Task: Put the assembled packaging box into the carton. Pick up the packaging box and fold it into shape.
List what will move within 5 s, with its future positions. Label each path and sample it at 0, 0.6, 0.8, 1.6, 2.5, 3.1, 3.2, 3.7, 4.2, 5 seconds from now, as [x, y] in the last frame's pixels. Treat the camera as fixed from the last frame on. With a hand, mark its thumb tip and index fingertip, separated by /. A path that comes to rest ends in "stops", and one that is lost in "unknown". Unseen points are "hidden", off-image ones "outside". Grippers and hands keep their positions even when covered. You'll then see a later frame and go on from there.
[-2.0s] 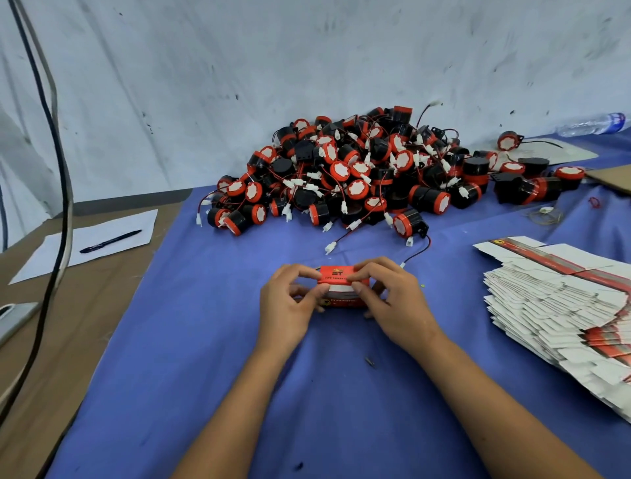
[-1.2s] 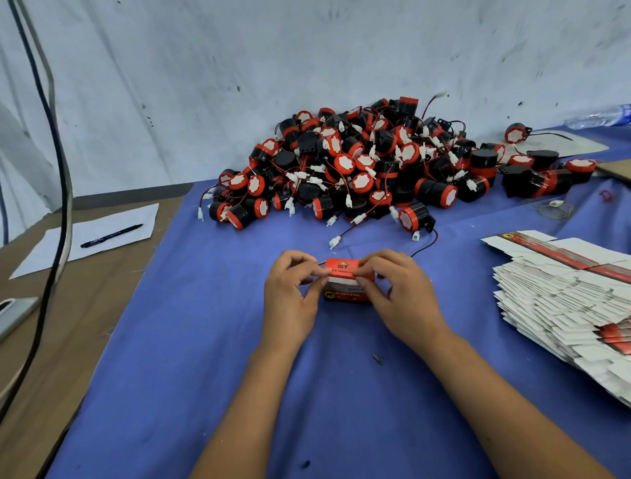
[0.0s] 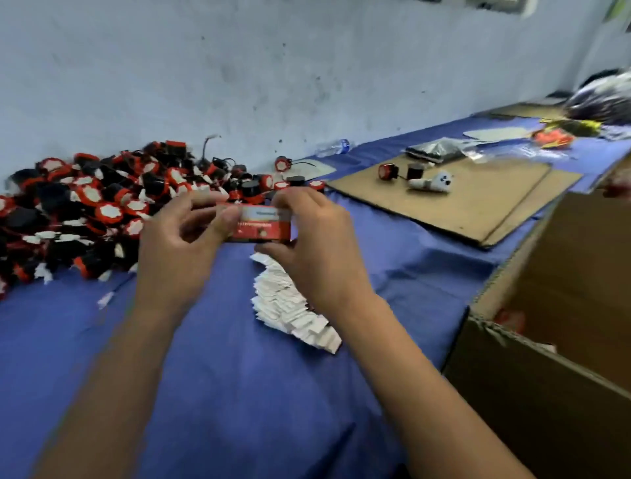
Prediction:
red and white packaging box: [288, 256] [288, 256] [288, 256] [207, 268] [64, 366] [49, 358] [39, 358] [53, 353] [51, 349] [75, 340]
left hand: [237, 208]/[232, 201] [491, 228]/[485, 230] [322, 260]/[329, 252] [195, 269]/[190, 260] [41, 353]/[64, 329] [36, 340]/[71, 308] [35, 341]/[56, 306] [3, 328]/[54, 314] [7, 346]/[46, 324] [46, 327]/[49, 306]
right hand: [259, 250]/[277, 209] [508, 226]/[521, 188] [339, 252]/[351, 243] [194, 295]/[202, 237] [48, 379]/[56, 353] [17, 381]/[22, 350] [9, 399]/[9, 345] [38, 381]/[47, 335] [23, 387]/[40, 336] [44, 346]/[51, 328]

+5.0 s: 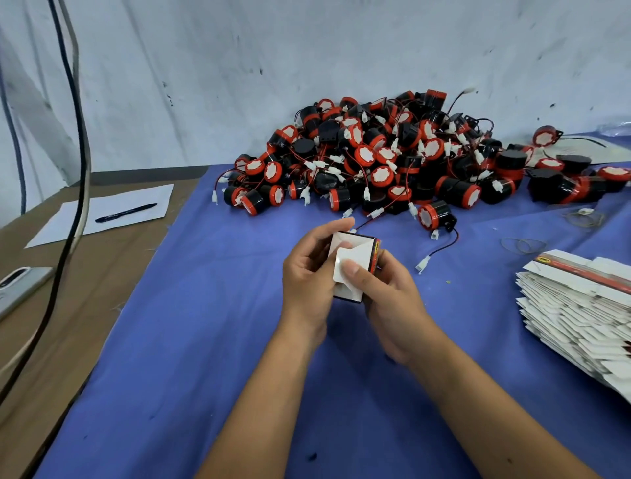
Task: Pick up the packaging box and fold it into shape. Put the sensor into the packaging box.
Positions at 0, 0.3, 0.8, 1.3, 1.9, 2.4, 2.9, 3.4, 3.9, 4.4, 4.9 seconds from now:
red and white packaging box: [353, 265] [355, 266] [357, 268] [354, 272] [347, 261] [354, 261] [364, 291] [356, 292] [358, 276] [368, 272] [368, 269]
black and red wired sensor: [436, 215] [436, 215] [436, 215] [436, 215] [436, 215] [431, 220] [332, 238] [358, 277] [362, 280] [371, 279] hidden
left hand: [342, 245]/[347, 227] [322, 239]/[350, 233] [341, 239]/[348, 223] [334, 243]/[342, 223] [322, 261]/[327, 242] [331, 266]/[340, 246] [338, 273]/[348, 271] [342, 296]/[353, 242] [353, 285]/[361, 246] [358, 276]/[350, 240] [372, 269]/[368, 263]
right hand: [344, 262]/[341, 246] [353, 264]/[343, 250] [353, 265]/[344, 252] [353, 275]/[341, 251] [354, 284]/[347, 282] [417, 239]/[420, 215] [330, 266]/[327, 217] [378, 279]/[351, 252] [381, 276]/[381, 274] [382, 255]/[384, 255] [386, 262]/[390, 260]

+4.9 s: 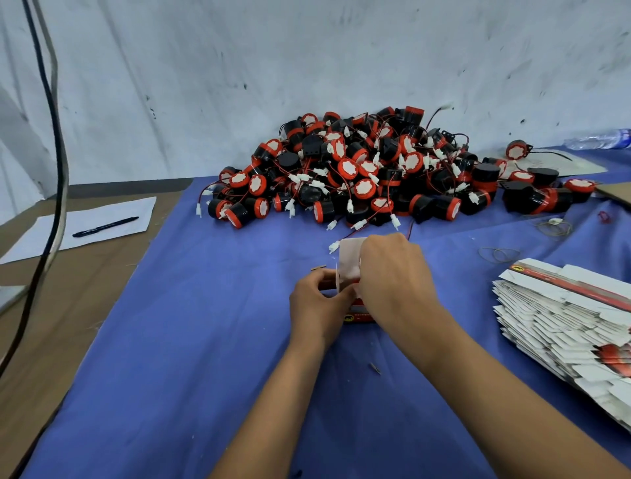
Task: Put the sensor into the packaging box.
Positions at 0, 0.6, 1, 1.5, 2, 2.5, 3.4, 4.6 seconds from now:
red and white packaging box: [351, 281] [354, 269] [356, 270] [356, 271] [363, 273] [359, 273] [357, 301] [346, 300]
left hand: [355, 281]/[351, 276] [346, 293]/[351, 295] [349, 289]/[350, 292] [367, 314]/[351, 290] [369, 313]/[353, 289] [367, 314]/[353, 290] [341, 297]/[350, 276] [351, 317]/[342, 266]
right hand: [368, 274]/[371, 273] [365, 276]/[355, 270] [345, 276]/[346, 283] [357, 285]/[350, 261] [361, 292]/[353, 310] [357, 294]/[364, 315] [380, 288]/[358, 280] [359, 288]/[341, 270]

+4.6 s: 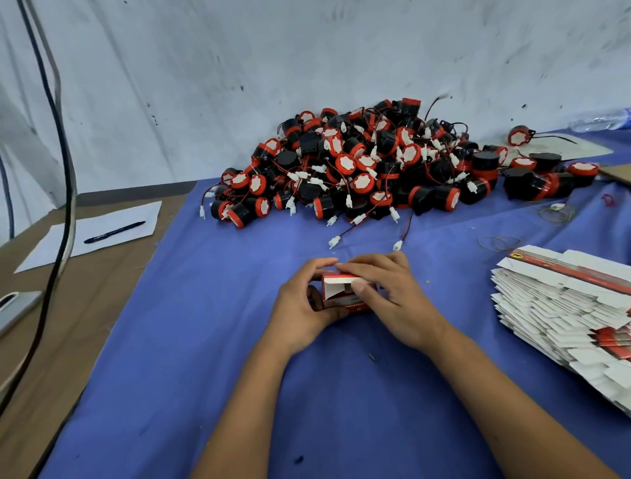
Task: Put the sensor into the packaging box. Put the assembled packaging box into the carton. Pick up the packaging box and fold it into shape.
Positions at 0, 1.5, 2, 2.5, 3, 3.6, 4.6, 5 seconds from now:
red and white packaging box: [344, 293] [356, 277] [437, 254] hidden hidden hidden hidden hidden
red and white packaging box: [566, 272] [566, 272] [566, 272] [566, 272] [566, 272] [580, 262] [318, 278] [332, 266]
left hand: [350, 310]/[339, 260] [345, 293]/[353, 269] [439, 247]/[443, 230] unknown
right hand: [356, 280]/[339, 264] [378, 298]/[366, 289] [438, 268]/[444, 231] unknown

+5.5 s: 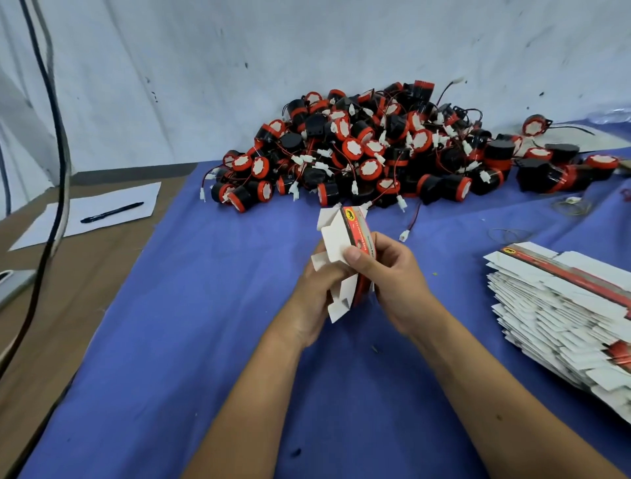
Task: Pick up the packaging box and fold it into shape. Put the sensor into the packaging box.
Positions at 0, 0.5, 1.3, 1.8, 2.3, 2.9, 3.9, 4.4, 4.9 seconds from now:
red and white packaging box: [345, 259] [321, 256] [330, 253] [314, 247] [334, 258] [344, 263] [337, 243] [308, 237] [293, 248]
left hand: [355, 264]/[361, 248] [322, 242]/[331, 241] [308, 226]/[332, 219] [311, 239]/[309, 220] [318, 231]/[322, 200] [320, 225]/[337, 214] [324, 234]/[317, 224] [327, 240]/[284, 220] [279, 261]/[272, 246]
right hand: [344, 245]/[341, 248] [305, 296]/[320, 262] [327, 265]/[325, 261] [321, 275]/[310, 256] [328, 261]/[331, 249] [344, 264]/[333, 234] [350, 275]/[314, 261] [335, 211]/[306, 187] [344, 208]/[341, 191]

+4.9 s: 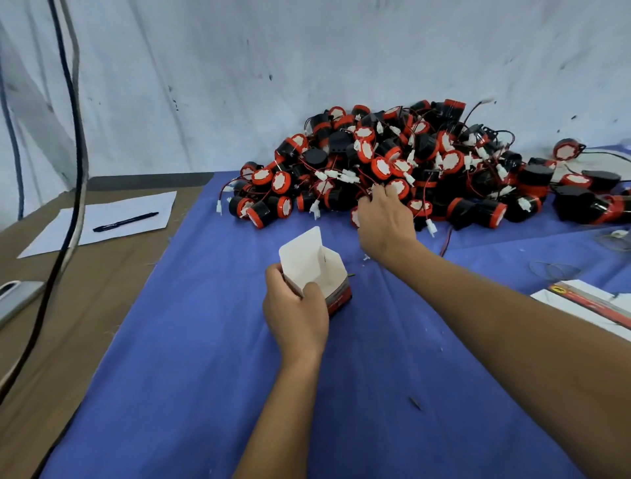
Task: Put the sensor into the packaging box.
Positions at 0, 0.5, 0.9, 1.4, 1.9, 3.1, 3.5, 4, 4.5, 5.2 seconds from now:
red and white packaging box: [318, 275] [327, 278] [325, 278] [362, 332] [374, 319] [389, 301] [393, 290] [400, 293] [409, 302] [396, 318]
black and red wired sensor: [359, 216] [357, 216] [362, 249] [322, 275] [383, 266] hidden hidden hidden [409, 311] hidden
left hand: [304, 288]/[297, 271] [307, 288]/[308, 281] [303, 286]/[305, 288] [347, 300]/[342, 276] [353, 283]/[369, 294] [388, 290]/[380, 296] [380, 294]/[377, 301] [402, 332]/[386, 294] [397, 336]/[383, 297] [366, 310]/[384, 297]
right hand: [371, 230]/[368, 212] [375, 226]/[360, 193] [361, 260]/[364, 240] [312, 295]/[327, 251] [374, 279]/[393, 252] [401, 298]/[386, 298] [389, 297]/[388, 292] [392, 301]/[388, 317] [437, 278]/[436, 271] [396, 319]/[397, 305]

